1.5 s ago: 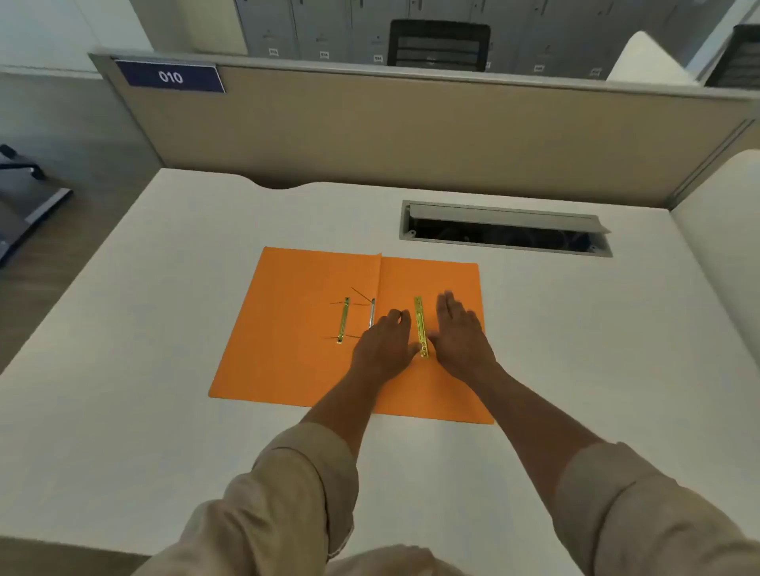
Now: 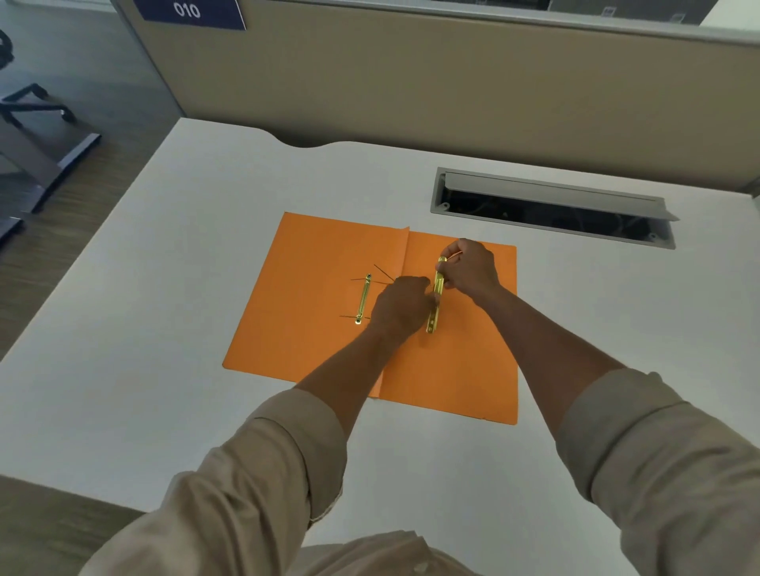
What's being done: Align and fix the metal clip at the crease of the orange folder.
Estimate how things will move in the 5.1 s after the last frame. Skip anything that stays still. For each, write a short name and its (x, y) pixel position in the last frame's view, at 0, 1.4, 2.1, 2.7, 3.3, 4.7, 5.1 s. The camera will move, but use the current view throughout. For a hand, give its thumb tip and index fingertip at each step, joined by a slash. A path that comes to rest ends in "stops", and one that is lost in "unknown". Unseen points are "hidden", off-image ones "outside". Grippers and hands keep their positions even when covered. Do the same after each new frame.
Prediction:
gold metal clip bar: (436, 295) (365, 286) (370, 290) (370, 289) (369, 289) (387, 299) (391, 305)
left hand: (432, 292)/(425, 290) (366, 276)/(368, 282) (370, 281)/(372, 284) (369, 281)/(372, 283) (369, 279)/(371, 282) (387, 290)/(385, 292) (393, 298)/(387, 298)
right hand: (439, 266)/(444, 258) (385, 275)/(380, 272) (384, 277)/(381, 275) (373, 326)/(369, 321) (373, 314)/(366, 312) (403, 315)/(400, 308) (399, 317)/(399, 310)

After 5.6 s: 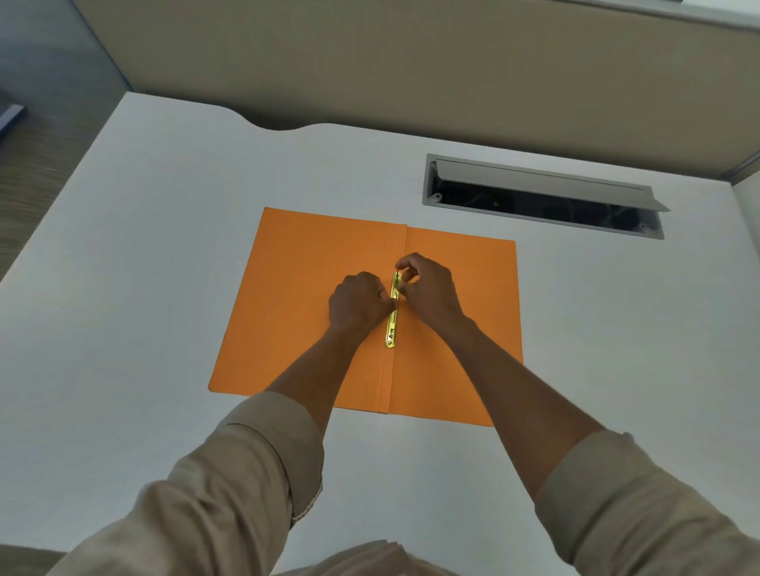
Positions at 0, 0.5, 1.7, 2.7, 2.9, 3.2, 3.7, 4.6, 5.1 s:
right hand: (400, 287)/(395, 274) (406, 275)/(408, 274) (401, 264)/(395, 254) (407, 344)/(395, 341) (404, 346)/(393, 342) (401, 348)/(390, 337) (404, 345)/(393, 340) (418, 352)/(421, 331) (430, 323)/(455, 293)

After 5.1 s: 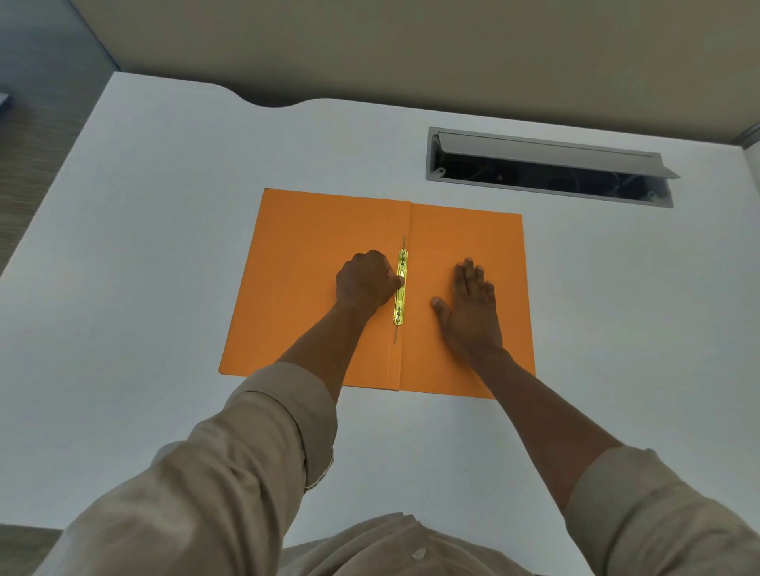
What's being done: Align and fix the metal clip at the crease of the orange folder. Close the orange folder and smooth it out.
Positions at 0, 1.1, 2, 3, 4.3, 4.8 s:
orange folder: (388, 291) (388, 291) (392, 292) (443, 300) (483, 296) (469, 298)
left hand: (402, 280)/(391, 280) (332, 248)/(328, 246) (248, 252)/(233, 269) (397, 170)/(415, 150) (561, 299)/(554, 285) (556, 307)/(549, 273)
right hand: (438, 299)/(462, 268) (439, 300)/(462, 269) (438, 301)/(463, 269) (437, 300)/(461, 268) (570, 312)/(589, 284) (572, 314)/(592, 285)

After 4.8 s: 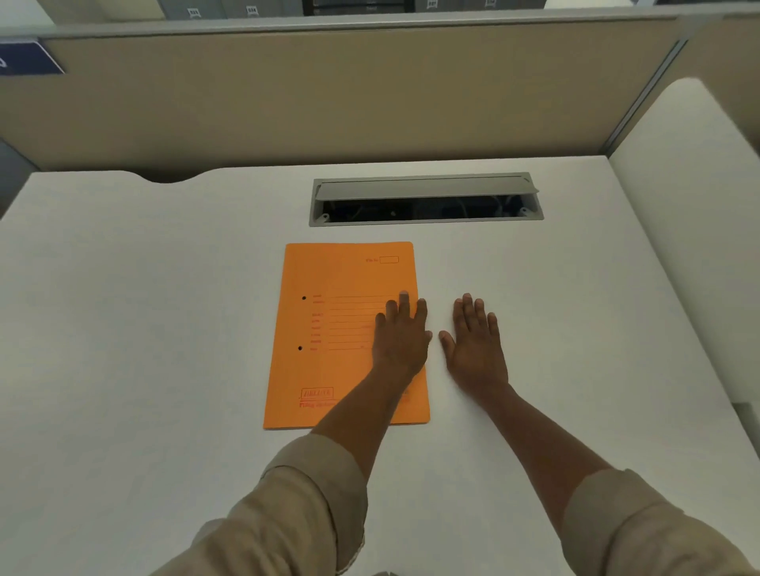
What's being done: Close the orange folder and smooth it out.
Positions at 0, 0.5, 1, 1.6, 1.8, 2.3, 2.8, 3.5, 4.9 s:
orange folder: (349, 331) (353, 332) (353, 332) (335, 336) (316, 332) (266, 318) (235, 259) (242, 241) (241, 238)
left hand: (426, 329)/(418, 297) (349, 335)/(332, 298) (314, 331)/(272, 305) (272, 323)/(268, 315) (250, 319)/(248, 310) (194, 302)/(198, 297) (166, 249)/(174, 240) (182, 231)/(187, 236) (242, 242)/(235, 212)
right hand: (446, 333)/(463, 302) (387, 331)/(404, 296) (366, 344)/(381, 307) (350, 344)/(363, 308) (353, 324)/(382, 295) (312, 294)/(332, 282) (283, 236)/(296, 224) (285, 228)/(294, 222) (269, 251)/(283, 220)

